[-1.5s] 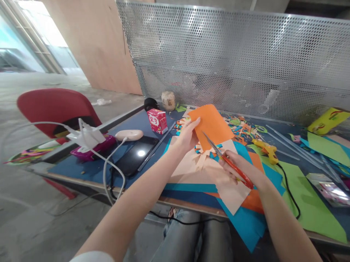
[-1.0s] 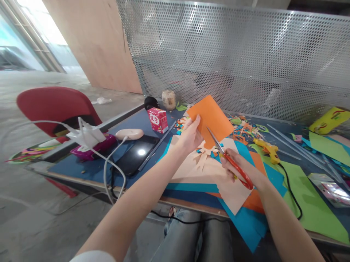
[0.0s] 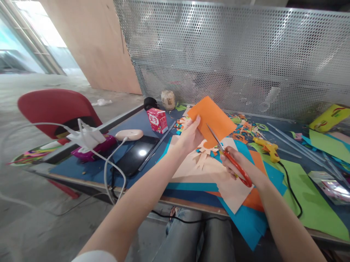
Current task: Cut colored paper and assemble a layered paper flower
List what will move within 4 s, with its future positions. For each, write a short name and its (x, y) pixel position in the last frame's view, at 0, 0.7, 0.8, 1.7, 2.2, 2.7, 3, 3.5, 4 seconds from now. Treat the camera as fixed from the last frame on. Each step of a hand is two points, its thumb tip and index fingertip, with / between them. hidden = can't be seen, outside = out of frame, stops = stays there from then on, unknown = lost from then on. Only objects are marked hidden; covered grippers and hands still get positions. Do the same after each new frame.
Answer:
left hand: (200, 116)/(203, 109) (200, 116)/(203, 110) (201, 116)/(204, 111) (203, 118)/(206, 112) (204, 119)/(208, 114) (205, 120)/(209, 114) (205, 120)/(209, 115) (207, 121)/(211, 118) (202, 117)/(208, 115)
right hand: (223, 146)/(226, 157) (221, 148)/(225, 157) (218, 153)/(225, 156) (220, 150)/(225, 157) (217, 156)/(226, 156) stops

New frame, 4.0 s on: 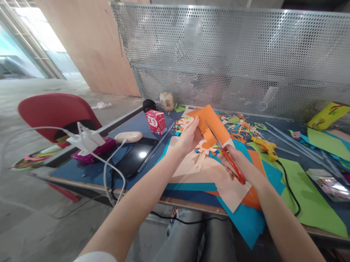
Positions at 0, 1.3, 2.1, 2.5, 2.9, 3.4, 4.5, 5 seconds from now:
orange paper sheet: (211, 125) (214, 127) (216, 128) (216, 128) (216, 128) (217, 130) (216, 130) (217, 133)
left hand: (200, 118)/(205, 116) (203, 120)/(208, 119) (203, 121)/(204, 122) (202, 118)/(205, 119) (203, 120)/(203, 127) (204, 121)/(200, 131) (196, 121)/(201, 128) (190, 118)/(203, 107)

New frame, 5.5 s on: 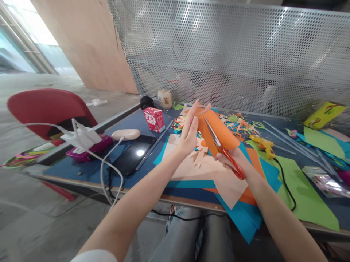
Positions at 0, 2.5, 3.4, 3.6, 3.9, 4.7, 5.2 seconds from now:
left hand: (198, 117)/(201, 105) (202, 120)/(201, 128) stops
right hand: (213, 155)/(217, 147) (217, 147)/(214, 145) (212, 154)/(219, 151) unknown

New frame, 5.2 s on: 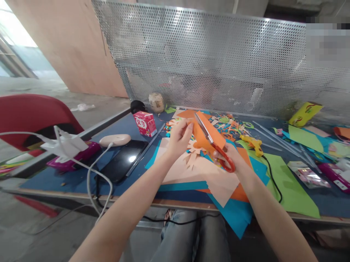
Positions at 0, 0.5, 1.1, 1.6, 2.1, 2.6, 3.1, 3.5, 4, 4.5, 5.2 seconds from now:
red and yellow handled scissors: (215, 146) (235, 136) (228, 139) (222, 144) (228, 154) (240, 149) stops
orange paper sheet: (209, 131) (199, 127) (207, 129) stops
orange paper strip: hidden hidden (196, 133) (200, 143) (204, 151) (216, 145) (215, 148) (214, 146) (205, 161) stops
layered paper flower: (195, 146) (195, 146) (195, 146) (195, 146) (195, 146) (198, 145) (198, 143) (198, 121) (204, 125) stops
left hand: (192, 123)/(190, 131) (181, 115)/(184, 116) (197, 126)/(195, 127) (198, 131)/(195, 130) (206, 141)/(201, 140) (198, 143)/(190, 140) (192, 142)/(190, 135) (190, 124)/(182, 116) (195, 127)/(186, 120) stops
right hand: (208, 157)/(212, 148) (229, 132)/(228, 137) (216, 140)/(225, 137) (213, 145)/(221, 141) (225, 147)/(229, 145) (216, 142)/(218, 148) (214, 141)/(218, 147) (213, 143)/(213, 140) (205, 148)/(201, 150) (204, 150)/(202, 150) (205, 153)/(202, 152)

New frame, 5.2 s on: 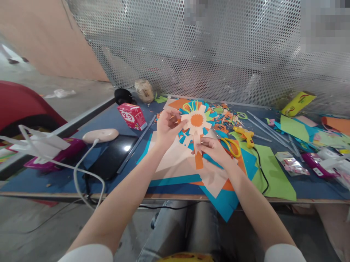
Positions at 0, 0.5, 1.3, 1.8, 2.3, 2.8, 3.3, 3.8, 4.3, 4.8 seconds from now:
red and yellow handled scissors: (229, 146) (229, 146) (229, 146) (229, 146) (229, 146) (229, 146) (220, 145) (219, 137) (216, 140) (216, 140)
orange paper strip: (199, 157) (200, 158) (200, 155) (210, 147) (202, 132) (192, 138) (191, 129) (193, 122) stops
layered paper flower: (197, 120) (197, 121) (194, 118) (190, 142) stops
left hand: (187, 122)/(178, 116) (188, 122)/(178, 116) (185, 120)/(175, 115) (182, 129)/(175, 122) (201, 130)/(197, 133) (195, 134)/(194, 135) (193, 128)/(191, 129) (190, 123)/(188, 123) (194, 126)/(190, 125) (193, 126)/(191, 126)
right hand: (197, 147)/(195, 147) (197, 147)/(195, 147) (197, 145)/(197, 147) (204, 136)/(206, 136) (208, 136)/(208, 135) (218, 138)/(224, 134) (220, 144)/(228, 143) (211, 140)/(223, 132) (210, 141)/(218, 137) (210, 141)/(218, 138)

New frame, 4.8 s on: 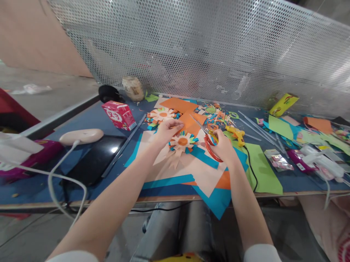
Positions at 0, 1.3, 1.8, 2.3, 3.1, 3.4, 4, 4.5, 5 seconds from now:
red and yellow handled scissors: (208, 139) (213, 145) (221, 145) stops
orange paper strip: (188, 122) hidden (179, 124) (181, 125) (201, 137) (202, 133) (189, 145) (190, 150) (191, 147)
layered paper flower: (183, 141) (183, 141) (183, 141) (183, 141) (183, 143) (177, 130) (179, 118) (183, 120) (185, 118)
right hand: (202, 141)/(211, 137) (210, 141)/(215, 136) (187, 149)/(183, 149) (217, 123)/(213, 120) (201, 130)/(199, 131) (203, 129)/(202, 130) (189, 141)/(185, 136) (187, 138)/(187, 138) (189, 137)/(189, 135)

